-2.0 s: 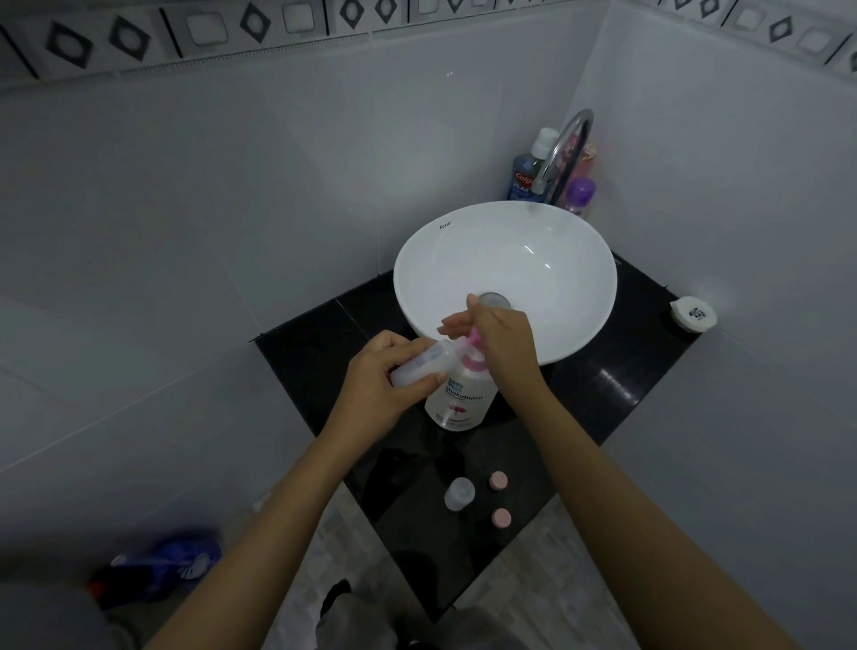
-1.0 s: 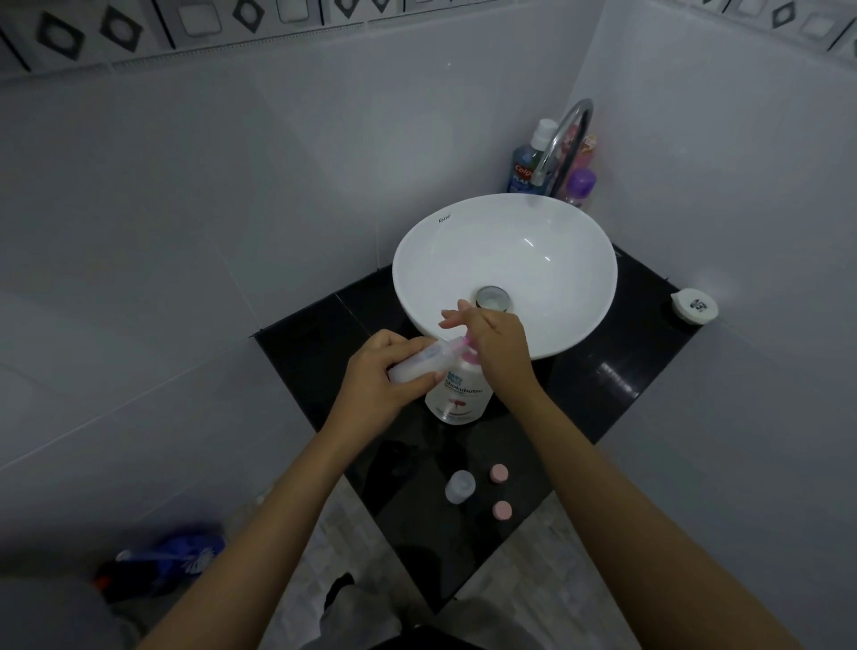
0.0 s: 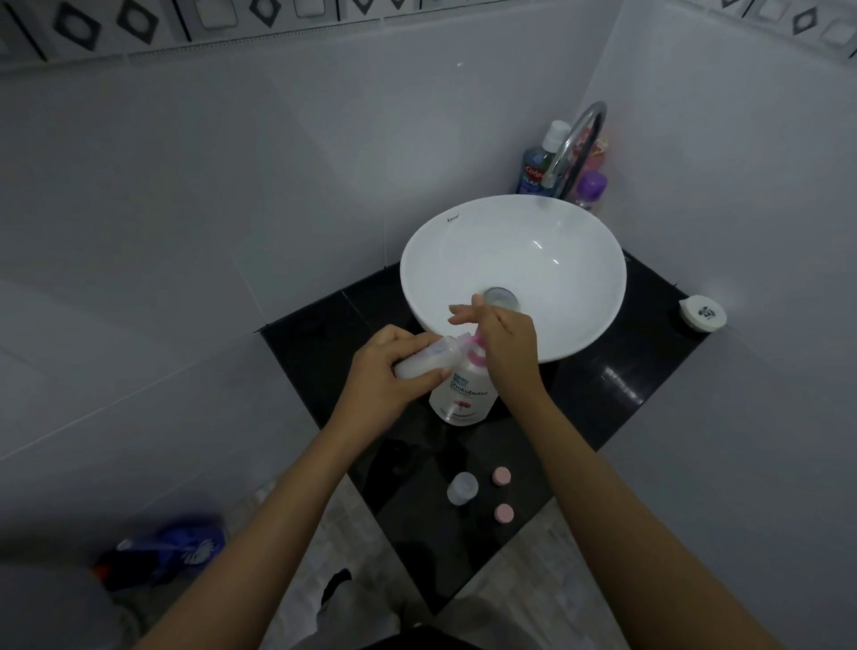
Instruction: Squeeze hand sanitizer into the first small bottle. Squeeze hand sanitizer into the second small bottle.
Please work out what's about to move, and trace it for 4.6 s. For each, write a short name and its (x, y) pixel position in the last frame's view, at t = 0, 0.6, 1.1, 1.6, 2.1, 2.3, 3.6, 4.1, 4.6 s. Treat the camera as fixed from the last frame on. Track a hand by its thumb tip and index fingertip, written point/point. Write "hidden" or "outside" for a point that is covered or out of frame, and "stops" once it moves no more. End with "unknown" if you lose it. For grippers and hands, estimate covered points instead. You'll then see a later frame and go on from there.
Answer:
small translucent plastic bottle: (431, 358) (432, 356) (438, 361) (440, 359) (439, 360) (437, 358) hidden hidden (409, 486)
small translucent plastic bottle: (462, 488) (462, 488) (462, 488) (462, 488) (462, 488) (462, 488) (462, 488) (469, 469) (434, 362)
left hand: (447, 369)/(444, 331) (448, 367)/(443, 329) (454, 373)/(451, 337) (454, 371)/(449, 339) (453, 372)/(445, 343) (452, 369)/(442, 340) (465, 514)/(458, 449) (480, 480)/(472, 457) (454, 370)/(449, 340)
right hand: (479, 301)/(452, 313) (473, 300)/(449, 316) (471, 293)/(452, 308) (477, 293)/(463, 304) (479, 293)/(464, 308) (481, 292)/(464, 309) (536, 316)/(509, 324) (516, 289)/(492, 304) (474, 291)/(458, 317)

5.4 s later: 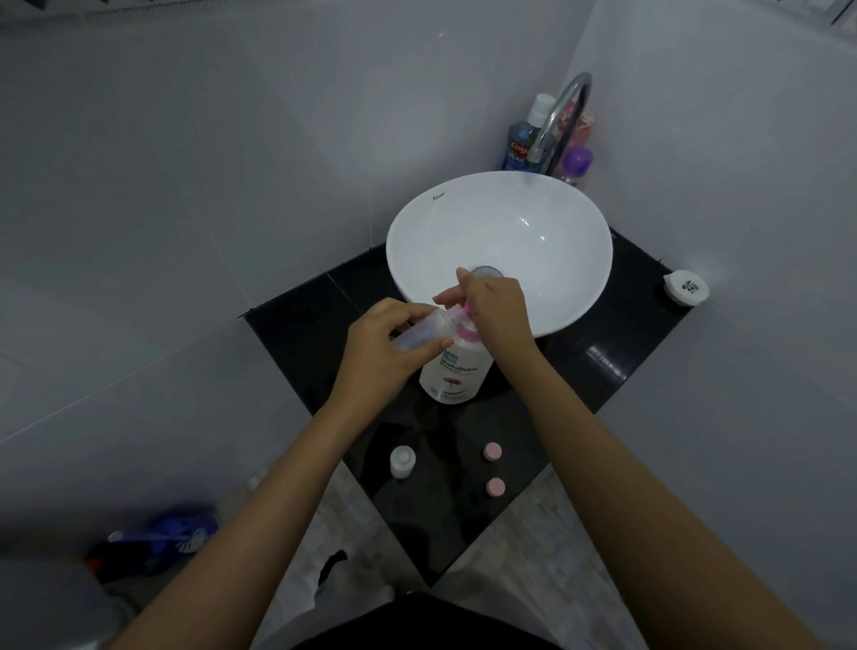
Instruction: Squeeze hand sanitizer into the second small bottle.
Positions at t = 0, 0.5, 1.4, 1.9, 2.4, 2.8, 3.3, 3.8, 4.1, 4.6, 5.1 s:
left hand: (449, 335)/(441, 306) (451, 339)/(443, 311) stops
right hand: (465, 273)/(441, 294) (456, 258)/(442, 285) (459, 285)/(437, 302) (467, 286)/(443, 297) (469, 281)/(443, 298) (465, 270)/(446, 287) (459, 276)/(446, 283) (457, 284)/(438, 301) (463, 264)/(446, 285) (457, 285)/(439, 305) (463, 271)/(451, 281)

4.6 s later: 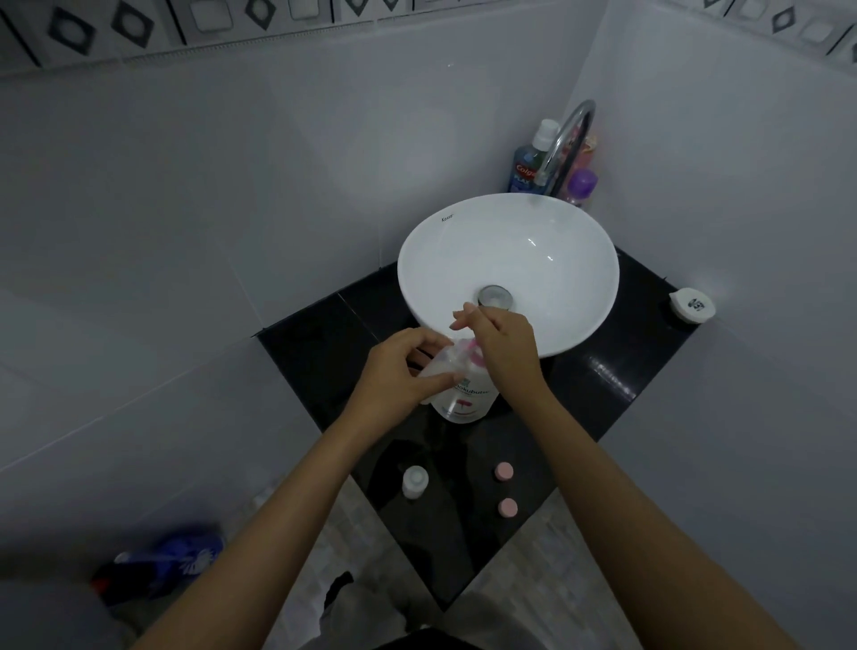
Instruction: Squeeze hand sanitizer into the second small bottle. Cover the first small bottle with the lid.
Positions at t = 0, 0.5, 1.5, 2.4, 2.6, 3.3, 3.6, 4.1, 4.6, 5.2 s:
small translucent plastic bottle: (443, 367) (445, 358) (442, 365) (477, 495) (472, 495) (464, 462) (462, 464) (465, 465) (471, 466) (479, 466)
small pink screw cap: (508, 508) (508, 508) (508, 508) (508, 507) (508, 507) (531, 428) (517, 443) (514, 456) (523, 458) (528, 453)
left hand: (462, 373)/(458, 344) (464, 367)/(456, 338) (457, 376)/(448, 345) (488, 510)/(483, 476) (480, 509)/(478, 477) (476, 471)/(478, 431) (481, 474)/(484, 427) (489, 476)/(491, 440) (497, 478)/(497, 438) (507, 473)/(509, 436)
right hand: (470, 307)/(452, 326) (476, 294)/(463, 303) (487, 290)/(472, 301) (502, 502)/(512, 485) (499, 510)/(509, 490) (531, 437)/(529, 408) (519, 453)/(510, 418) (514, 463)/(506, 439) (531, 449)/(519, 433) (538, 448)/(527, 427)

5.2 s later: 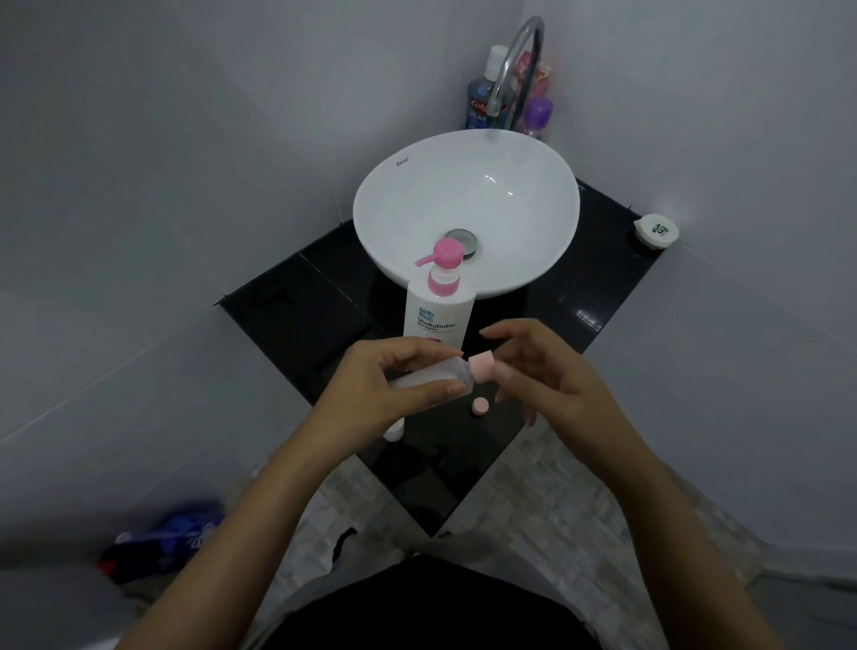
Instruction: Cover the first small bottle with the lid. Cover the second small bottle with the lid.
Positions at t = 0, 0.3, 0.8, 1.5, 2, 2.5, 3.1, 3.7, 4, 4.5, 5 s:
small translucent plastic bottle: (394, 430) (394, 430) (394, 430) (394, 430) (394, 430) (394, 430) (392, 424) (382, 405) (386, 385) (411, 368) (416, 384)
small translucent plastic bottle: (433, 381) (432, 383) (433, 389) (431, 394) (432, 396) (435, 426) stops
small pink screw cap: (482, 366) (482, 369) (482, 377) (477, 382) (475, 381) (440, 414) stops
small pink screw cap: (479, 406) (479, 406) (479, 406) (479, 406) (479, 406) (479, 406) (479, 406) (480, 405) (473, 366) (468, 345) (472, 369)
left hand: (460, 383)/(464, 354) (461, 387)/(468, 357) (461, 389)/(469, 357) (457, 400)/(463, 365) (464, 407)/(461, 361) (386, 429)/(384, 384) (394, 452)/(392, 404) (387, 419)/(388, 384) (394, 397)/(386, 361) (419, 376)/(425, 337) (430, 391)/(442, 353)
right hand: (490, 359)/(480, 342) (486, 371)/(479, 350) (484, 372)/(477, 347) (478, 378)/(468, 371) (474, 374)/(471, 367) (442, 415)/(436, 391) (456, 409)/(461, 373) (473, 408)/(479, 398) (470, 365)/(473, 353) (471, 359)/(463, 319) (475, 378)/(464, 346)

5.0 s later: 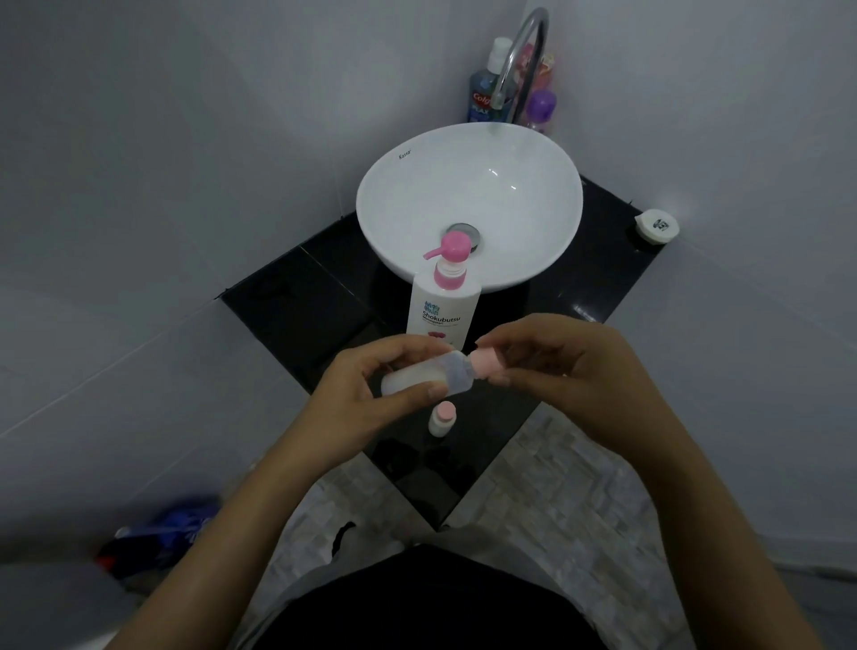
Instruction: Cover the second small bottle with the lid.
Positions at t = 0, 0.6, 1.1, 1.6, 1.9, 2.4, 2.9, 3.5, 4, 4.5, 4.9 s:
small translucent plastic bottle: (428, 377) (438, 378) (438, 381) (434, 380) (437, 379) (438, 371) (437, 388) (441, 389) (438, 391) (436, 396) (420, 387)
small pink screw cap: (485, 362) (498, 364) (500, 369) (492, 371) (497, 369) (495, 356) (488, 366) (493, 360) (489, 351) (478, 358) (436, 368)
left hand: (442, 384)/(453, 346) (456, 388)/(462, 345) (457, 385)/(463, 346) (457, 385)/(460, 347) (455, 383)/(464, 346) (455, 372)/(467, 340) (446, 395)/(460, 357) (446, 388)/(462, 351) (443, 378)/(462, 353) (446, 396)/(456, 358) (436, 403)/(441, 361)
right hand: (487, 371)/(476, 339) (495, 354)/(491, 350) (504, 343)/(490, 348) (498, 358)/(489, 360) (510, 343)/(494, 355) (490, 364)/(481, 342) (489, 366)/(472, 352) (491, 360)/(467, 340) (490, 352)/(472, 320) (479, 351)/(467, 345) (446, 374)/(446, 326)

